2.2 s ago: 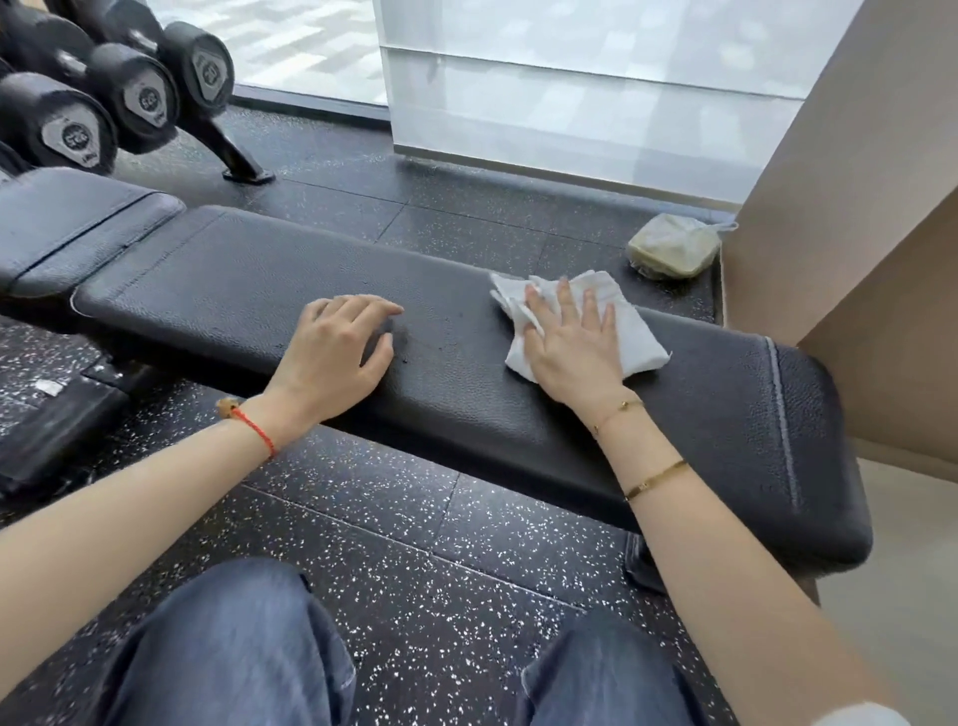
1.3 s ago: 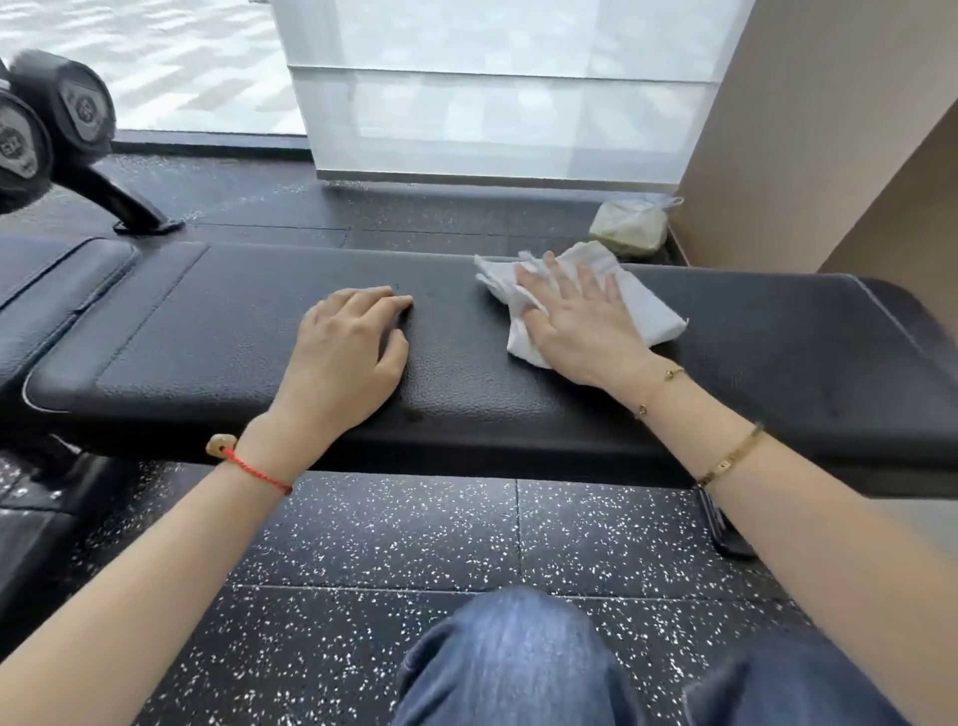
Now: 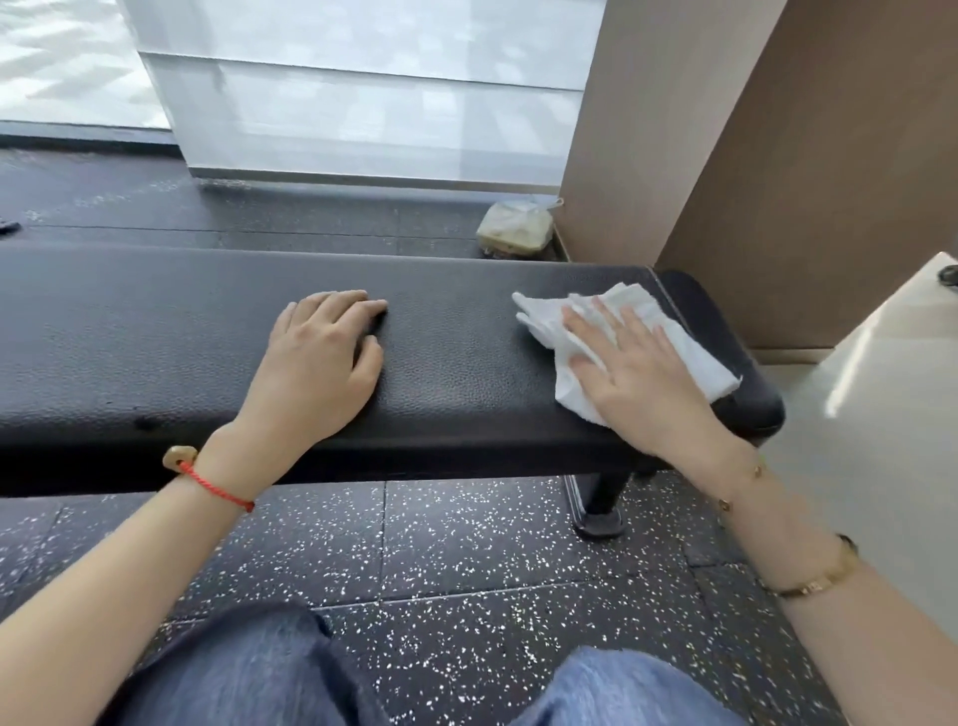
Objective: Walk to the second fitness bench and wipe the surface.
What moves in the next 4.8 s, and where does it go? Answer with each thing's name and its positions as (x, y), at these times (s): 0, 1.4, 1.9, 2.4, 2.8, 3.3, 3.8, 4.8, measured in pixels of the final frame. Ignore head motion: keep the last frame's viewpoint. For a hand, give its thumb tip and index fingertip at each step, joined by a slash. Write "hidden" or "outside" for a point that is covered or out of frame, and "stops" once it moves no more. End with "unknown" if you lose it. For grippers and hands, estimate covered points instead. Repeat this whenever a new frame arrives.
white cleaning cloth: (626, 352) (536, 298) (586, 301) (619, 293) (693, 352) (537, 324) (403, 313) (190, 347)
left hand: (373, 338)/(380, 306) (370, 341)/(379, 307) (370, 343)/(381, 307) (373, 340)/(381, 308) (375, 341)/(382, 310) (370, 341)/(380, 308) (214, 317)/(224, 291) outside
right hand: (577, 353)/(567, 305) (490, 295)/(483, 256) (536, 298)/(531, 258) (569, 287)/(565, 252) (646, 343)/(633, 304) (499, 330)/(475, 285) (364, 332)/(331, 287) (122, 370)/(146, 321)

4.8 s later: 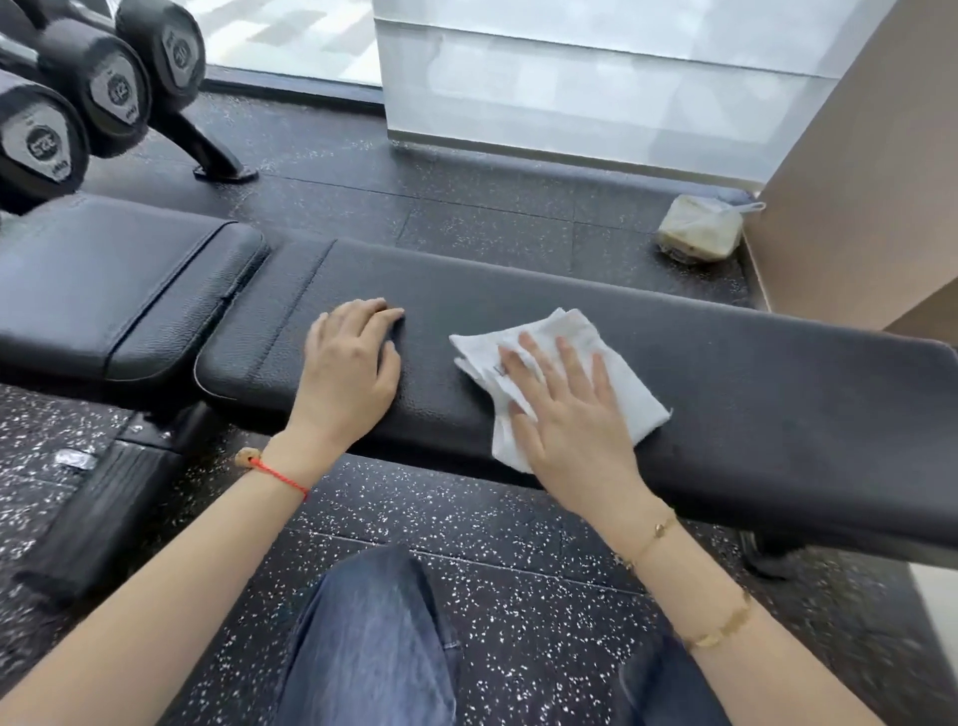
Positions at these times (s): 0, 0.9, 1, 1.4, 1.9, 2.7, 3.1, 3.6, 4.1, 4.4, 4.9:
white cleaning cloth: (557, 388) (544, 365) (554, 371) (535, 341) (538, 316) (545, 331) (541, 387) (547, 391) (523, 385) (675, 425) (618, 387)
right hand: (519, 403)/(509, 352) (498, 378)/(503, 327) (508, 387)/(508, 335) (489, 351)/(493, 307) (491, 321)/(497, 279) (505, 344)/(499, 299) (495, 403)/(493, 353) (492, 406)/(495, 353) (463, 398)/(481, 346) (616, 435)/(630, 385) (577, 400)/(585, 346)

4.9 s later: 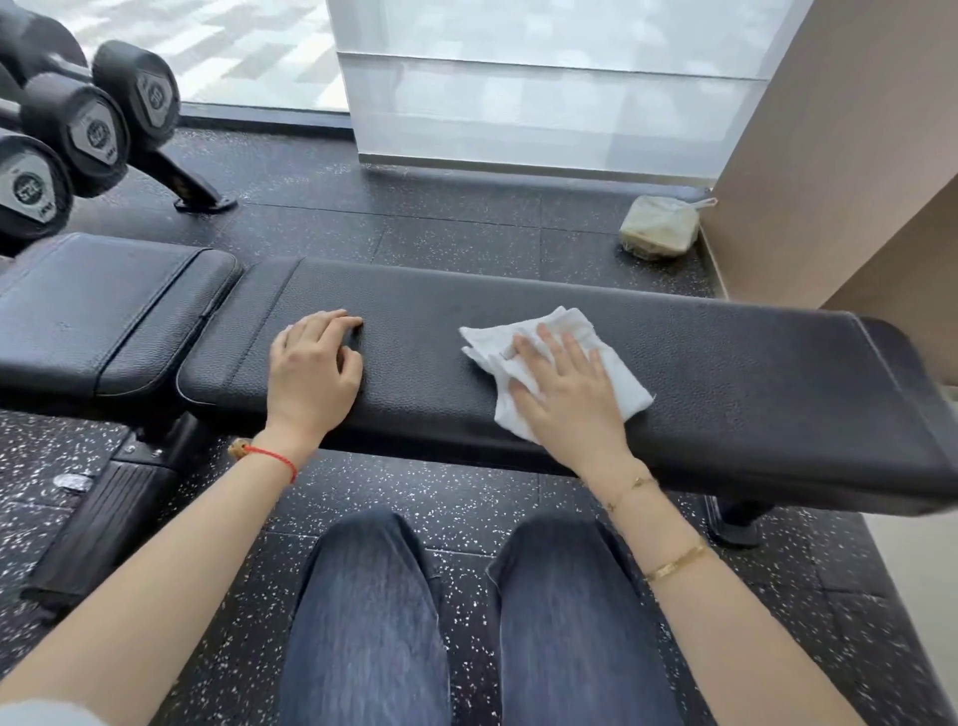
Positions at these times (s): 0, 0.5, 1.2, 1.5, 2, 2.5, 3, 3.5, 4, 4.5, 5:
white cleaning cloth: (554, 371) (584, 345) (627, 310) (639, 365) (753, 422) (810, 337) (582, 326) (354, 350) (340, 363) (404, 338) (394, 286)
left hand: (347, 351)/(355, 325) (459, 354)/(458, 325) (461, 354)/(458, 328) (460, 354)/(456, 328) (571, 366)/(568, 335) (575, 370)/(571, 339) (507, 361)/(513, 342) (236, 337)/(247, 314) stops
right hand: (518, 385)/(525, 338) (550, 354)/(549, 311) (586, 305)/(593, 273) (607, 372)/(598, 332) (696, 416)/(698, 372) (762, 320)/(773, 296) (541, 332)/(539, 295) (318, 370)/(307, 330) (292, 388)/(304, 347) (359, 346)/(369, 308) (359, 296)/(352, 260)

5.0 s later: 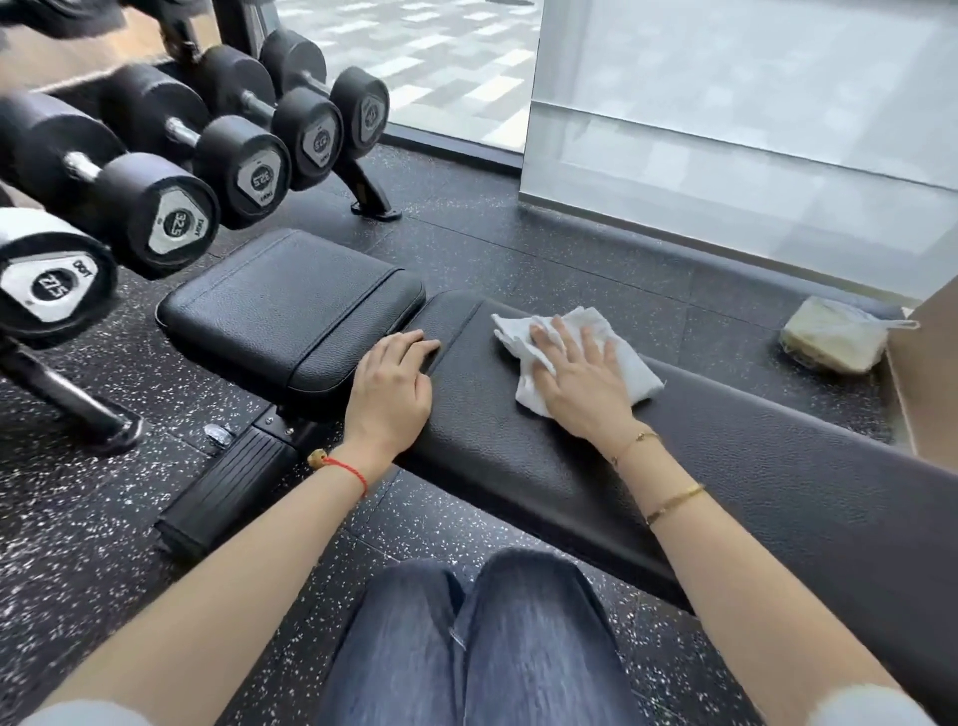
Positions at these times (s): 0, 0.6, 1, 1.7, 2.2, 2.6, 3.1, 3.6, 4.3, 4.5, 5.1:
white cleaning cloth: (575, 359) (486, 338) (380, 298) (379, 298) (368, 318) (350, 279) (338, 258) (310, 253) (270, 274) (320, 291) (372, 281)
left hand: (416, 375)/(430, 344) (395, 360)/(396, 321) (249, 361)/(224, 322) (238, 333)/(217, 303) (231, 342)/(216, 304) (231, 339)/(216, 304) (216, 339)/(206, 302) (220, 334)/(183, 296) (208, 345)/(182, 303) (214, 346)/(183, 304) (234, 337)/(209, 299)
right hand: (538, 361)/(538, 322) (445, 357)/(440, 312) (341, 312)/(329, 278) (346, 314)/(329, 284) (340, 352)/(314, 309) (319, 290)/(292, 266) (302, 267)/(291, 241) (276, 266)/(259, 242) (245, 295)/(221, 267) (302, 311)/(275, 287) (344, 295)/(331, 265)

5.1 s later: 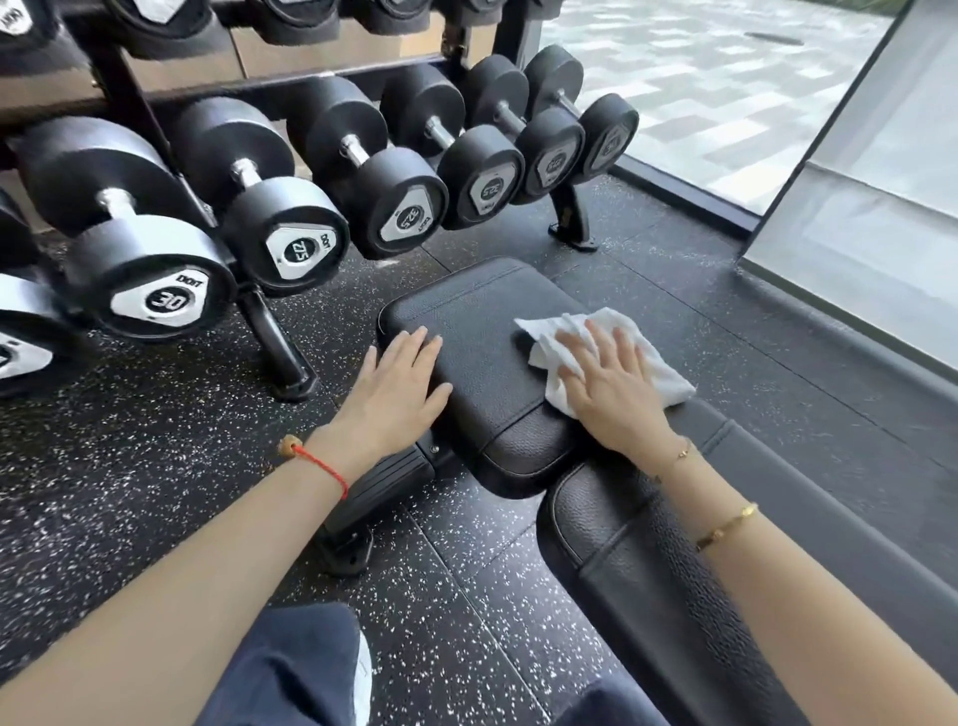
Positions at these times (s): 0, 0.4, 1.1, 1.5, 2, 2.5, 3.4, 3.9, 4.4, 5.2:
white cleaning cloth: (602, 361) (497, 326) (479, 291) (521, 360) (564, 420) (618, 472) (729, 576) (805, 585) (890, 583) outside
left hand: (446, 380)/(434, 330) (442, 378)/(424, 326) (431, 387)/(421, 330) (424, 382)/(415, 331) (467, 388)/(433, 336) (506, 395)/(499, 353) (631, 464)/(640, 414) (692, 529)/(696, 474) (689, 534)/(705, 483) (878, 665)/(891, 592)
right hand: (566, 367)/(561, 327) (470, 345)/(458, 306) (463, 304)/(436, 276) (498, 385)/(471, 347) (538, 448)/(514, 401) (591, 502)/(570, 450) (668, 603)/(649, 530) (747, 608)/(732, 536) (816, 576)/(820, 513) outside

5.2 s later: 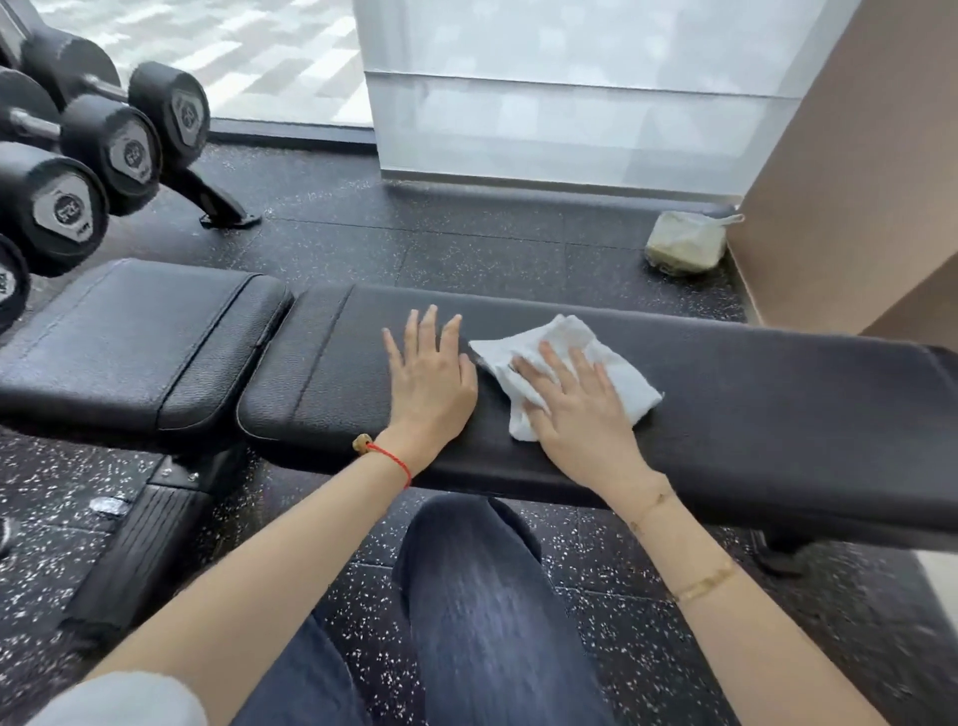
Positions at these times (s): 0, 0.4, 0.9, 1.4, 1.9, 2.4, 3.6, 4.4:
white cleaning cloth: (564, 376) (592, 365) (659, 382) (737, 375) (606, 330) (550, 328) (298, 305) (256, 346)
left hand: (460, 354)/(452, 313) (486, 365)/(478, 327) (487, 364)/(477, 327) (488, 366)/(478, 329) (398, 362)/(396, 327) (330, 364)/(329, 338) (161, 381)/(147, 344) (166, 381)/(149, 348)
right hand: (531, 403)/(520, 356) (553, 384)/(550, 341) (614, 393)/(616, 351) (688, 369)/(697, 336) (567, 339)/(566, 304) (521, 346)/(508, 308) (272, 328)/(250, 301) (244, 376)/(206, 347)

